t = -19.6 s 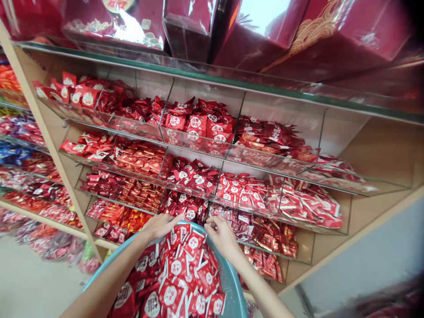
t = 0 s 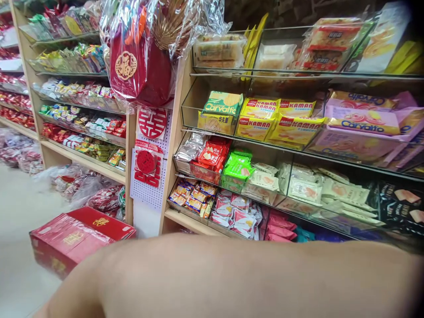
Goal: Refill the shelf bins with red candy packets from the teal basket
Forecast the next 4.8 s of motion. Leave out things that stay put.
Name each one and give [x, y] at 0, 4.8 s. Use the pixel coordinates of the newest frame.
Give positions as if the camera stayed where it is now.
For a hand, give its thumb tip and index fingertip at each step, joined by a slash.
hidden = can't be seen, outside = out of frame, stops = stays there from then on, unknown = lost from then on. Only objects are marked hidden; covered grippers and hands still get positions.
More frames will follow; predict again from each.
bunch of green snack packets: [240, 163] [265, 171]

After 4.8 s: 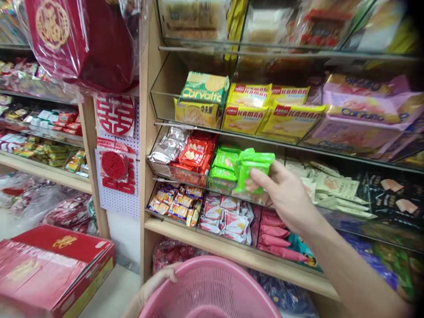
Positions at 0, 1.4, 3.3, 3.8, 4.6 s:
pink plastic basket: [209, 299] outside hidden hidden outside
bunch of green snack packets: [254, 168] outside hidden hidden [206, 315]
bunch of green snack packets: [227, 160] [227, 160] [223, 158] [225, 156] [214, 279]
left hand: [181, 275]/[190, 269] [177, 288]/[192, 271] unknown
right hand: [250, 177]/[247, 173] outside/[197, 313] [222, 161]/[225, 149] [223, 165]/[225, 156] [215, 292]/[213, 274]

